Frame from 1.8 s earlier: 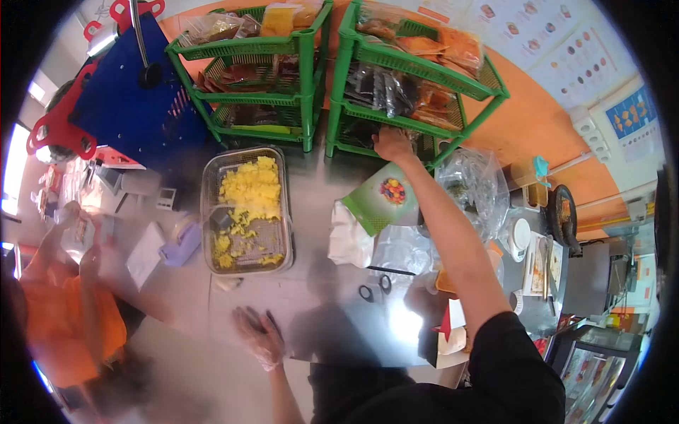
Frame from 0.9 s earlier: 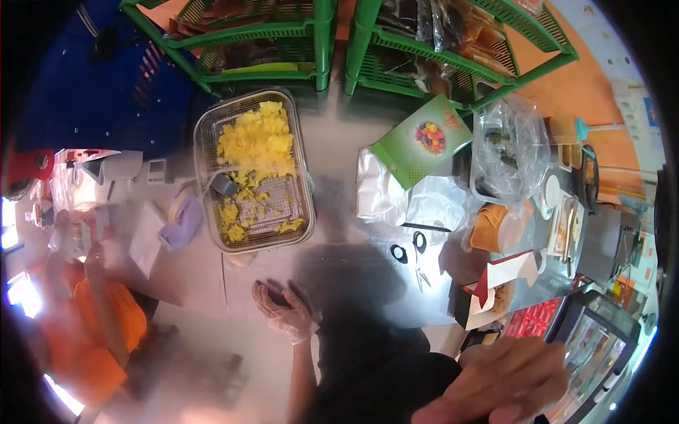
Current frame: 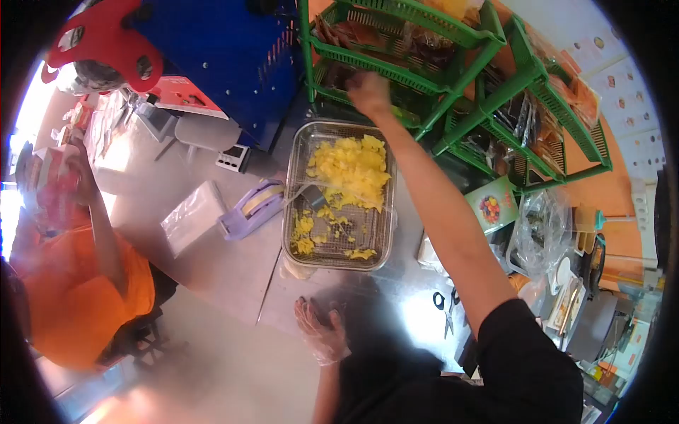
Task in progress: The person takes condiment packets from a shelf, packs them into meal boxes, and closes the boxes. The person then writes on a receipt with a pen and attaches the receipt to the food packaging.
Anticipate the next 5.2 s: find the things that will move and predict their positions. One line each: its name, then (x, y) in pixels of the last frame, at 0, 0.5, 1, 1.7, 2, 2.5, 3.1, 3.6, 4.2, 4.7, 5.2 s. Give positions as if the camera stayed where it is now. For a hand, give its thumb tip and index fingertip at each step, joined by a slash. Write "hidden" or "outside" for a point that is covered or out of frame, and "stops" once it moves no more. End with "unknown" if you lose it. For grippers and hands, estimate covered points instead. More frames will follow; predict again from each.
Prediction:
dark green sauce packet: hidden hidden hidden (495, 371) (496, 366) (497, 358) (459, 286) hidden hidden hidden hidden
right hand: (344, 87)/(353, 74) (340, 85)/(347, 69) (479, 131)/(488, 130) (497, 329)/(492, 315) (531, 418)/(546, 394) (505, 372)/(496, 353) (445, 304)/(451, 279) unknown

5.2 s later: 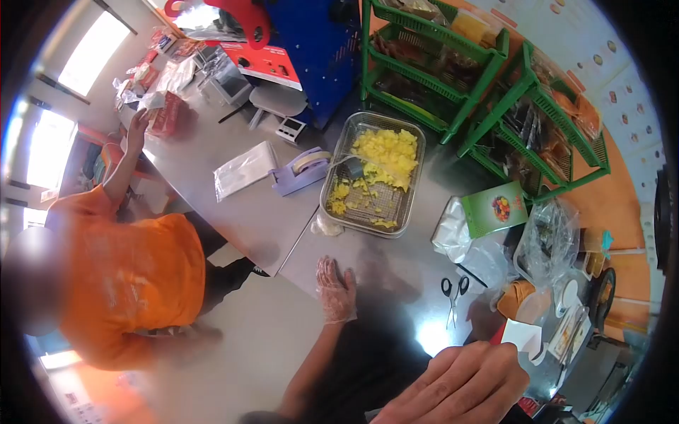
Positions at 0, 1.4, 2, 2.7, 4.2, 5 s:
dark green sauce packet: hidden (485, 190) (492, 184) (496, 163) hidden hidden
clear packet of dark brown condiment: hidden hidden hidden hidden (425, 167) (433, 350)
right hand: outside (487, 189)/(507, 170) (492, 183)/(502, 168) (494, 169)/(502, 161) (436, 155)/(433, 151) (475, 396)/(478, 368)

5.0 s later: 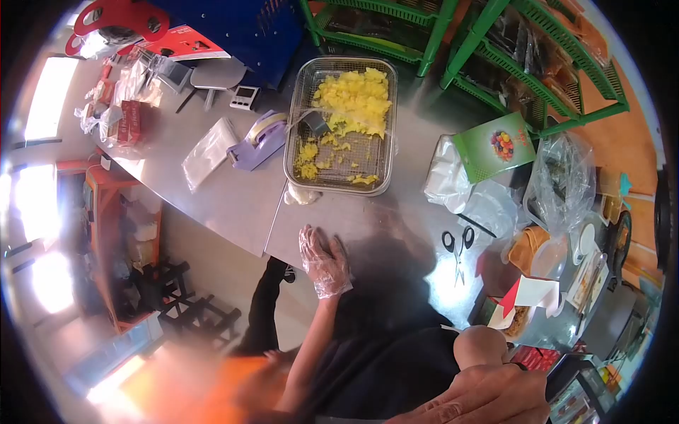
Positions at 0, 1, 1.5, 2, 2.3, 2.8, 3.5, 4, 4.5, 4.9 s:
clear packet of dark brown condiment: (355, 420) (420, 177) (424, 134) (401, 78) (362, 27) hidden hidden hidden hidden hidden
right hand: outside (376, 18)/(390, 10) (430, 145)/(423, 134) (411, 76)/(408, 88) (364, 18)/(373, 16) (340, 23)/(338, 11) (329, 26)/outside (355, 5)/outside (361, 19)/(356, 8) (339, 23)/(338, 4)

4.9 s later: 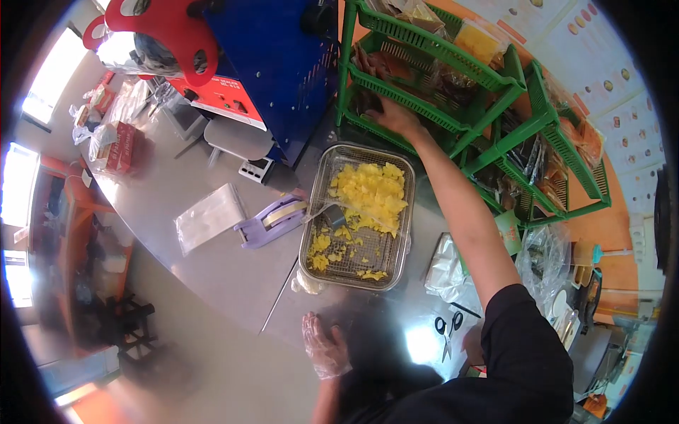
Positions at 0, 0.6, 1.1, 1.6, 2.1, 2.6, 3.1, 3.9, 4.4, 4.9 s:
clear packet of dark condiment: hidden hidden hidden hidden hidden (377, 109) (389, 167) outside (532, 403) (506, 381)
left hand: (335, 327)/(315, 317) (333, 328)/(315, 318) (333, 329)/(314, 318) (334, 329)/(315, 319) (333, 331)/(315, 321) (334, 330)/(316, 319) (335, 330)/(316, 321) (348, 333)/(327, 323) (486, 403)/(489, 396) (498, 392)/(507, 385)
right hand: (367, 108)/(369, 86) (371, 104)/(366, 78) (373, 113)/(378, 111) (380, 109)/(377, 101) (386, 109)/(398, 90) (384, 119)/(391, 108) (410, 177)/(402, 162) unknown

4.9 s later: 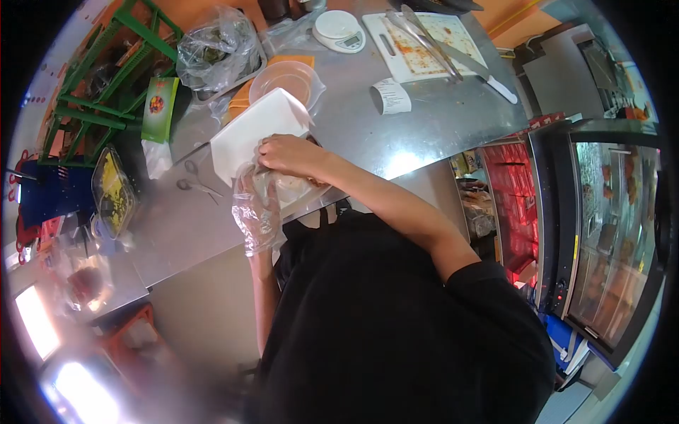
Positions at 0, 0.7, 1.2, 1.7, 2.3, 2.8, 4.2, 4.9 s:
clear packet of dark condiment: (258, 161) (272, 167) (278, 163) (278, 163) (275, 165) (284, 157) (282, 156) (275, 157)
red and white meal box with rice and chicken: (269, 154) (269, 154) (269, 154) (269, 154) (269, 154) (269, 154) (282, 164) (284, 163)
white paper receipt: (392, 96) (392, 96) (392, 96) (392, 96) (392, 96) (392, 96) (392, 96) (391, 110)
left hand: (269, 181)/(253, 165) (275, 171)/(272, 164) (271, 173)/(270, 166) (267, 176)/(267, 165) (263, 182)/(262, 172) (260, 181)/(246, 170) (224, 180)/(219, 170) (205, 223)/(197, 221)
right hand: (270, 165)/(269, 163) (424, 134)/(425, 131) (424, 137)/(426, 132) (424, 137)/(428, 131) (425, 136)/(427, 131) (425, 136)/(427, 131) (309, 112)/(309, 97) (396, 126)/(397, 116)

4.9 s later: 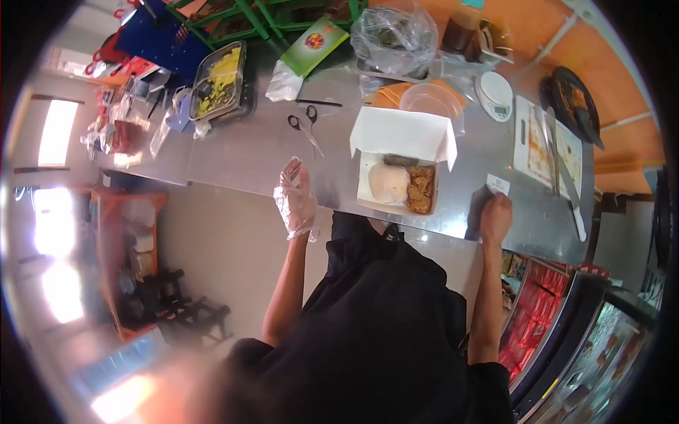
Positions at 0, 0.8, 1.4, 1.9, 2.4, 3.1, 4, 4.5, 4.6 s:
white paper receipt: (498, 187) (251, 151) (257, 153) stops
black pen: (318, 103) (318, 103) (309, 88) (264, 135) (271, 156) (280, 159) (283, 156) (276, 165) (276, 166)
left hand: (304, 168)/(295, 161) (244, 164)/(243, 151) (247, 162)/(248, 151) (250, 164)/(250, 152) (250, 165)/(247, 148) (246, 168)/(244, 149) unknown
right hand: (494, 201)/(499, 194) (258, 159)/(259, 141) (315, 93)/(321, 88) (262, 135)/(263, 135) (263, 154)/(264, 154) (268, 160)/(270, 158) (273, 155)/(274, 153) (264, 168)/(265, 164) (263, 168)/(265, 164)

